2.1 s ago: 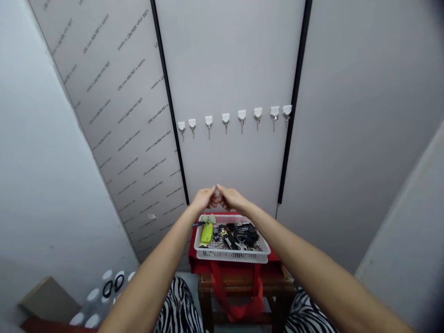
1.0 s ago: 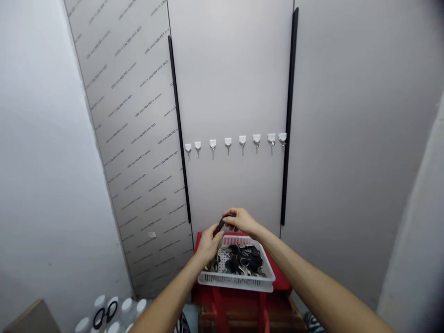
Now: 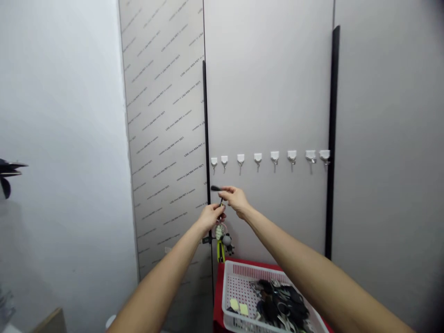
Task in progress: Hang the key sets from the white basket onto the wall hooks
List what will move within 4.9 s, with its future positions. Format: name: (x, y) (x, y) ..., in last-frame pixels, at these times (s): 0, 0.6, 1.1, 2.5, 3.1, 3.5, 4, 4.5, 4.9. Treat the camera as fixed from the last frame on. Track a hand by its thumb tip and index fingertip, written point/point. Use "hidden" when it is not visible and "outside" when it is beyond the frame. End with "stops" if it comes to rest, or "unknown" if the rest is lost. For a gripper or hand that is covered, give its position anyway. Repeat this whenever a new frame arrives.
key set with neon yellow tag and black strap: (221, 235) (216, 203) (214, 209) stops
black key fob with black and brown strap: hidden hidden hidden hidden hidden (245, 296) (249, 294) (248, 290) (253, 276)
left hand: (226, 206)/(226, 212) (215, 183)/(216, 188) (215, 196)/(214, 194) (252, 303)/(258, 300) (250, 276)/(255, 298) (250, 282)/(247, 283) (250, 283)/(246, 280) (242, 271)/(244, 262) (253, 275)/(255, 263)
right hand: (219, 194)/(220, 190) (210, 170)/(216, 169) (209, 179)/(214, 179) (263, 310)/(269, 304) (260, 284)/(259, 291) (253, 305)/(250, 305) (253, 298)/(244, 290) (249, 300)/(243, 290) (256, 262)/(250, 271)

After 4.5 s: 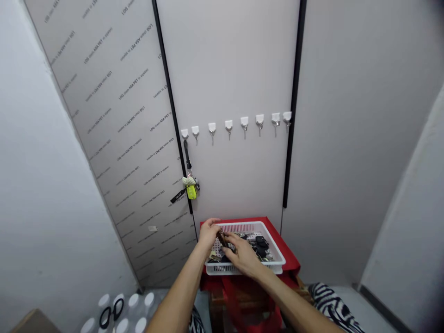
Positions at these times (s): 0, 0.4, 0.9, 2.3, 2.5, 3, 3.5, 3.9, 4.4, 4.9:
black key fob with black and brown strap: (225, 241) (228, 230) (230, 235) (210, 188) (205, 170) (205, 166) (207, 169) (200, 170) stops
left hand: (219, 229)/(220, 221) (227, 229)/(229, 220) (221, 219)/(230, 232) (207, 195)/(205, 189) (203, 178)/(202, 174) (203, 171)/(202, 168) (207, 178)/(206, 174) (221, 213)/(221, 208) (237, 251)/(238, 243) (240, 249)/(240, 235)
right hand: (226, 249)/(220, 243) (230, 219)/(225, 227) (230, 227)/(228, 226) (207, 159)/(207, 158) (196, 144)/(196, 144) (196, 140)/(194, 141) (197, 147)/(197, 149) (237, 217)/(233, 215) (249, 249)/(244, 246) (237, 225)/(232, 223)

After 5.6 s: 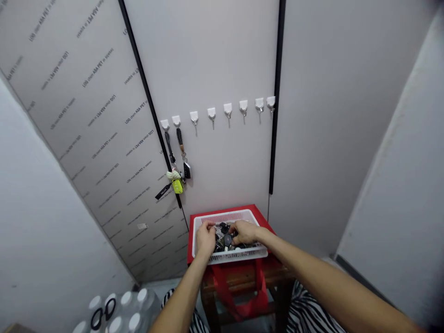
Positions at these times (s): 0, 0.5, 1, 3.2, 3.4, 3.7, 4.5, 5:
key set with gold oval charm: hidden (227, 239) (229, 241) (227, 201) (229, 201) (216, 210) (199, 135) (199, 144)
left hand: (213, 229)/(216, 226) (225, 229)/(224, 218) (211, 225)/(212, 224) unknown
right hand: (235, 244)/(230, 239) (225, 216)/(222, 218) (233, 227)/(226, 225) (236, 191)/(236, 189) (241, 193)/(239, 190) (223, 194)/(217, 197) (197, 119)/(195, 127) (209, 171)/(206, 168)

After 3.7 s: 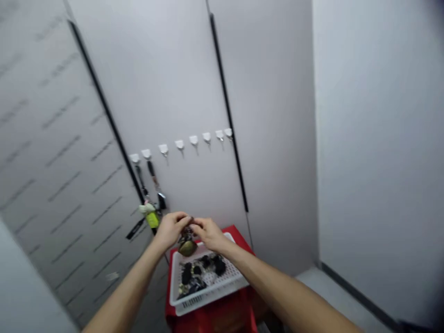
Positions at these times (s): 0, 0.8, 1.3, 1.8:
key set with gold oval charm: (187, 243) (168, 166) (170, 174) (170, 174)
left hand: (191, 218)/(191, 224) (163, 169)/(165, 162) (183, 229)/(186, 221) (194, 294)/(198, 284)
right hand: (191, 225)/(187, 229) (164, 152)/(164, 158) (179, 200)/(178, 198) (212, 284)/(205, 278)

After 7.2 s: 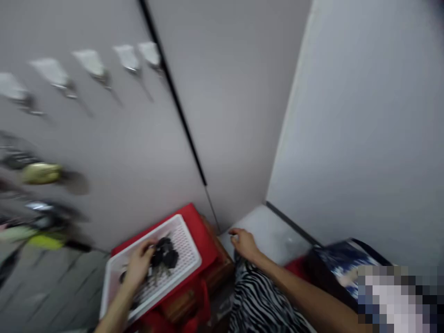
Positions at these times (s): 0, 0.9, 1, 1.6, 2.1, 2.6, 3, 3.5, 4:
small bunch of black-headed keys: hidden (154, 263) (153, 259) (74, 184) (51, 129) (60, 140) stops
bunch of black and silver keys: hidden hidden hidden hidden hidden (111, 283) (136, 264) (138, 264) (141, 260)
right hand: (233, 237)/(228, 235) (152, 255)/(150, 259) (145, 253)/(144, 257) (17, 179)/(42, 179) (2, 109)/(9, 112) (106, 206)/(103, 200) (151, 260)/(145, 255) (150, 264)/(145, 258) (153, 261)/(153, 257)

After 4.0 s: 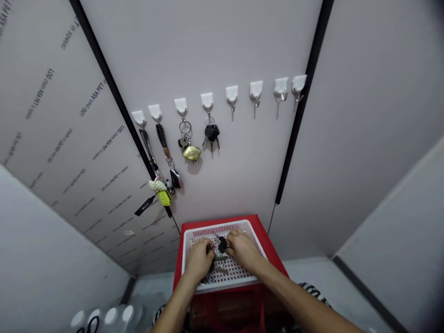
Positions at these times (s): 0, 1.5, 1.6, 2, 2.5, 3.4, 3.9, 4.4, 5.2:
bunch of black and silver keys: (222, 244) (231, 118) (231, 123) stops
black-headed keys with metal clasp: (206, 268) (206, 268) (206, 268) (206, 268) (208, 262) (213, 250) (229, 223) (236, 238) (227, 224)
right hand: (229, 250)/(229, 248) (238, 107)/(234, 113) (239, 110)/(234, 114) (226, 222)/(221, 219) (218, 261)/(211, 254) (218, 242)/(214, 241) (236, 223)/(238, 225) (235, 209)/(238, 212) (241, 198)/(243, 201)

